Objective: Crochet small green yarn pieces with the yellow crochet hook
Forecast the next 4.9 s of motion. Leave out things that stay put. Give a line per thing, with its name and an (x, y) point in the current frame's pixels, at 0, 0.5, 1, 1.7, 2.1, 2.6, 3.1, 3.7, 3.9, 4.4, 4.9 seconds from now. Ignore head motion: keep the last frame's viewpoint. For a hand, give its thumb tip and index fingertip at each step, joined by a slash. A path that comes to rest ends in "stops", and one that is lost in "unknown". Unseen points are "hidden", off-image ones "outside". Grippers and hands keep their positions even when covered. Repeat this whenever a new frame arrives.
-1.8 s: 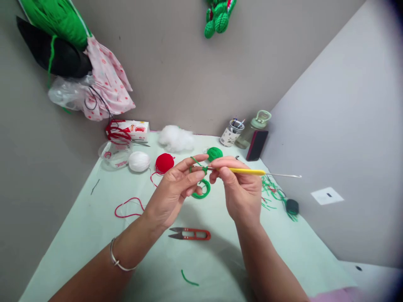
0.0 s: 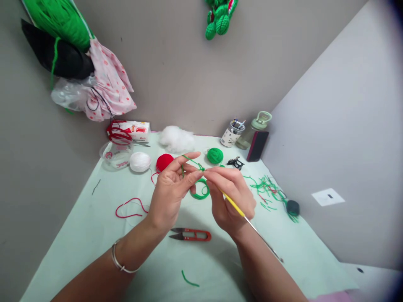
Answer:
yellow-handled crochet hook: (235, 206) (244, 191) (254, 167) (237, 199) (252, 170) (223, 198) (244, 172) (257, 177) (243, 175) (257, 175) (266, 167)
left hand: (207, 169)/(200, 154) (212, 173)/(204, 156) (204, 168)/(205, 157) (205, 170)/(203, 155) (206, 169)/(204, 158) (207, 170)/(206, 160) (210, 174)/(208, 159) (205, 170)/(207, 161) (213, 174)/(211, 164) (201, 169)/(203, 159) (210, 171)/(208, 168)
right hand: (210, 180)/(200, 175) (213, 179)/(203, 175) (234, 165)/(225, 167) (212, 181)/(202, 177) (226, 169)/(215, 169) (209, 177)/(200, 172) (220, 168)/(212, 168) (225, 172)/(214, 171) (223, 168)/(212, 168) (230, 168)/(220, 167) (246, 164)/(234, 165)

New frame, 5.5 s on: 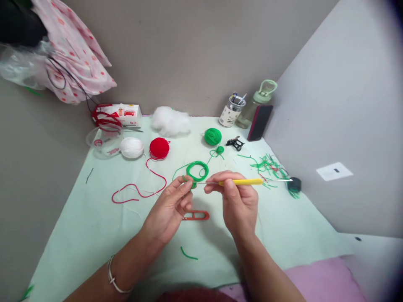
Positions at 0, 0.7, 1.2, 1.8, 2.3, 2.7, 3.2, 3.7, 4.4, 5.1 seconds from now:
yellow-handled crochet hook: (244, 182) (237, 187) (235, 186) (235, 187) (234, 188) (230, 189) (221, 190) (231, 199) (228, 195) (233, 183)
small green crochet piece with working yarn: (194, 185) (191, 188) (192, 189) (193, 190) (192, 191) (195, 190) (195, 194) stops
left hand: (197, 180)/(191, 181) (192, 184)/(188, 186) (195, 186)/(190, 187) (195, 187)/(191, 188) (196, 187)/(191, 190) (199, 189)/(195, 186) (202, 193)/(192, 171) (194, 192)/(187, 175) (201, 197)/(196, 179) (198, 194)/(197, 184)
right hand: (226, 178)/(214, 181) (219, 183)/(209, 185) (217, 182)/(207, 185) (217, 184)/(207, 186) (215, 184)/(205, 187) (211, 185)/(200, 188) (201, 190)/(195, 191) (210, 195)/(199, 193) (208, 191)/(200, 192) (218, 184)/(211, 188)

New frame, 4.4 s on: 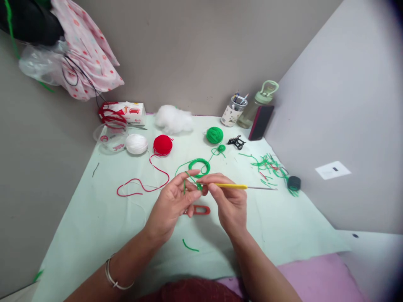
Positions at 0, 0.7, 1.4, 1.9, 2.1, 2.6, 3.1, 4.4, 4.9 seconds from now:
yellow-handled crochet hook: (230, 185) (234, 175) (233, 182) (233, 195) (207, 216) (233, 183) (239, 180) (231, 182) (231, 179)
right hand: (210, 182)/(203, 183) (220, 176)/(213, 180) (213, 180)/(207, 181) (212, 189)/(201, 185) (202, 195)/(191, 192) (213, 181)/(204, 181) (221, 178)/(212, 178) (212, 180)/(204, 180) (214, 179)/(206, 180)

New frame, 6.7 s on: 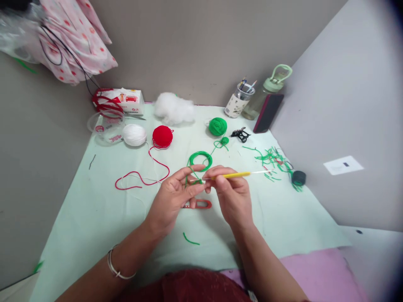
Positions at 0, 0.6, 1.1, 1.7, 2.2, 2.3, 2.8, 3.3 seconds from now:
yellow-handled crochet hook: (236, 174) (227, 178) (226, 175) (222, 177) (219, 179) (219, 177) stops
left hand: (208, 184)/(205, 169) (201, 180)/(201, 169) (202, 179)/(204, 171) (196, 181)/(195, 167) (196, 184)/(197, 167) (195, 182)/(196, 167) (193, 188)/(196, 168) (198, 181)/(197, 167)
right hand: (217, 174)/(211, 176) (204, 181)/(204, 178) (205, 179)/(209, 178) (199, 180)/(203, 178) (197, 183)/(200, 181) (198, 181)/(202, 180) (196, 184)/(199, 182) (199, 180)/(203, 180)

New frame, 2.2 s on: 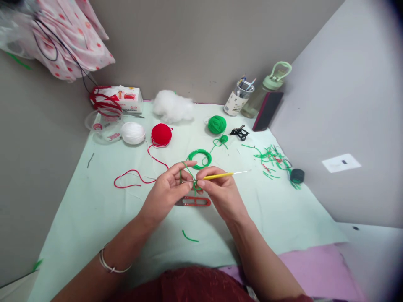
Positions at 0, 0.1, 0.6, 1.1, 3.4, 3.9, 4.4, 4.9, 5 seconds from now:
yellow-handled crochet hook: (219, 176) (218, 175) (215, 176) (217, 173) (228, 169) (228, 169) (236, 174) stops
small green crochet piece with working yarn: (196, 185) (197, 184) (195, 186) (200, 181) (210, 173) (209, 172) (214, 182) (218, 180) (218, 177)
right hand: (196, 181)/(199, 179) (197, 179)/(201, 178) (195, 181)/(198, 180) (198, 178)/(202, 177) (215, 170)/(219, 168) (213, 170)/(217, 171) (217, 179)/(221, 179) (218, 178)/(223, 180) (219, 176)/(224, 177)

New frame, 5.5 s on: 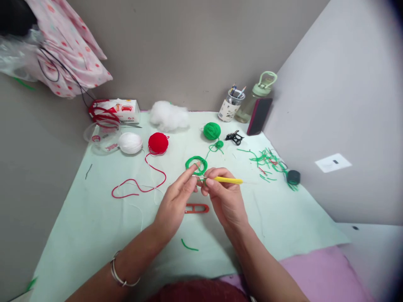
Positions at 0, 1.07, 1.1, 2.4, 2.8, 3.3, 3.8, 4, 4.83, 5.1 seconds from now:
yellow-handled crochet hook: (228, 180) (224, 184) (224, 185) (232, 197) (238, 189) (214, 219) (230, 183) (232, 174) (229, 188) (231, 193)
small green crochet piece with working yarn: (202, 180) (198, 181) (198, 181) (193, 187) (192, 183) (196, 182) (197, 184) (197, 185) (198, 185) (193, 184)
left hand: (196, 175)/(199, 165) (193, 181)/(192, 164) (193, 180)/(193, 165) (194, 183)/(187, 163) (194, 180)/(194, 168) (200, 183)/(197, 168) (201, 185)/(197, 168) (199, 184)/(197, 168) (200, 186)/(200, 172) (193, 182)/(196, 171)
right hand: (206, 178)/(212, 180) (201, 180)/(206, 181) (201, 180)/(206, 181) (208, 190)/(197, 188) (215, 185)/(205, 183) (201, 192)/(192, 185) (210, 180)/(203, 180) (219, 175)/(209, 179) (205, 186)/(196, 184) (209, 186)/(200, 183)

